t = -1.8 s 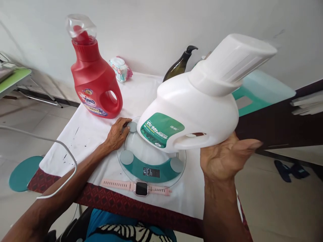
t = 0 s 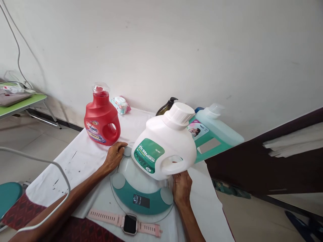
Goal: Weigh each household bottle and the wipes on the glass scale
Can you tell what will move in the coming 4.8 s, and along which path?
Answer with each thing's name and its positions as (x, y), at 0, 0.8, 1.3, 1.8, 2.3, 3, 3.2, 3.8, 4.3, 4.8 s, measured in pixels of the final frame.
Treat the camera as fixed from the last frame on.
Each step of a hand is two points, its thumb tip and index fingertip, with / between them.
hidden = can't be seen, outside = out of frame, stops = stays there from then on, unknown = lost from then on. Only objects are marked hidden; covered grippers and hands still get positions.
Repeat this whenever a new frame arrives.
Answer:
white detergent bottle with green label: (166, 145) (166, 145) (167, 117) (163, 117) (162, 112) stops
red OMO detergent bottle: (102, 120) (102, 120) (102, 120) (102, 120) (101, 120) (129, 109) (153, 128) (162, 147) stops

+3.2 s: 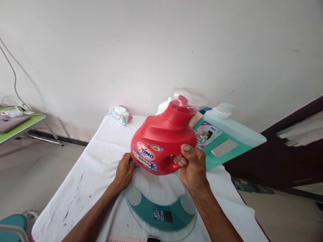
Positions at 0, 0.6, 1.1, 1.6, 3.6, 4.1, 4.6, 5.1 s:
red OMO detergent bottle: (164, 141) (176, 161) (175, 158) (175, 158) (223, 162) (217, 154) stops
pack of wet wipes: (121, 115) (121, 115) (121, 115) (121, 115) (121, 115) (119, 117) (127, 122) (161, 181)
right hand: (179, 142)/(188, 160) (194, 169)/(194, 180) (202, 172)/(189, 168) (194, 173)/(183, 171) (221, 162)/(266, 153) (116, 121)/(127, 112) (127, 123)/(131, 124) (163, 190)/(174, 175)

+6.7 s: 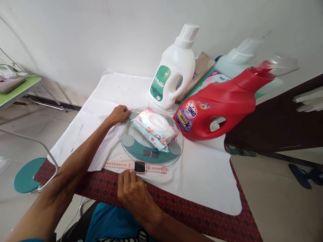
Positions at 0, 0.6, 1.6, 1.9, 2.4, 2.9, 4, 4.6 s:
pack of wet wipes: (155, 128) (155, 128) (155, 128) (155, 128) (155, 128) (155, 128) (203, 152) (204, 160)
white tablecloth: (139, 131) (142, 136) (141, 133) (139, 134) (138, 138) (132, 134) stops
pink smartwatch: (140, 167) (140, 178) (143, 176) (142, 180) (148, 183) stops
left hand: (130, 112)/(128, 116) (133, 106)/(131, 110) (130, 106)/(127, 111) (127, 107)/(126, 111) (127, 108)/(125, 113) stops
right hand: (128, 180)/(124, 175) (129, 199)/(125, 199) (175, 186)/(168, 192) (172, 191)/(169, 200) (177, 195)/(181, 204) (176, 145)/(183, 132) (200, 156)/(218, 151) (199, 164)/(221, 165)

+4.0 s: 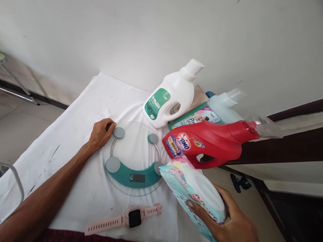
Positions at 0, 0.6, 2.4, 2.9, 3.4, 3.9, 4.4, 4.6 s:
red OMO detergent bottle: (207, 143) (207, 143) hidden (169, 126) (166, 124) (166, 124) (166, 124) (162, 135)
pack of wet wipes: (194, 192) (192, 195) (197, 204) stops
right hand: (191, 195)/(203, 185) (186, 197)/(201, 194) unknown

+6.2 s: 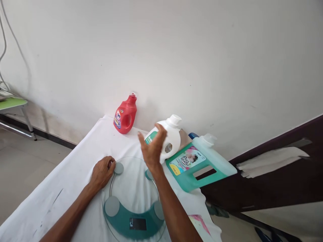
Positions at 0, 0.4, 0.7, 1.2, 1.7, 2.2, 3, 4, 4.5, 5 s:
white detergent bottle with green label: (168, 138) (163, 140) (163, 139) (175, 153) (166, 166) (167, 165) (167, 165) (152, 167) (121, 122) (122, 121)
right hand: (141, 131)/(155, 123) (169, 141)/(174, 145) (170, 136)/(171, 145) (188, 154)/(192, 172) (176, 177)/(180, 194) (177, 232)/(177, 223) (175, 223)/(176, 216) (170, 162)/(176, 177) (134, 110)/(136, 124) unknown

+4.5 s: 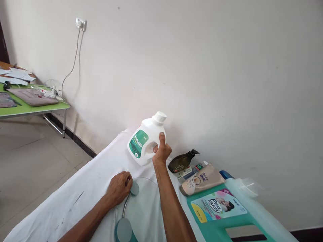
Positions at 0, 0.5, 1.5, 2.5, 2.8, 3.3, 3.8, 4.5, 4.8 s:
white detergent bottle with green label: (147, 140) (147, 137) (147, 132) stops
pack of wet wipes: hidden hidden outside (157, 216) (157, 216) (157, 216) (156, 214) (130, 155) (124, 146)
left hand: (130, 178)/(131, 183) (130, 178)/(131, 182) (132, 180)/(131, 182) (131, 178)/(131, 181) (132, 178)/(131, 180) (133, 178)/(131, 180) (133, 179)/(133, 181) (134, 185)/(134, 187) (139, 184)/(137, 184)

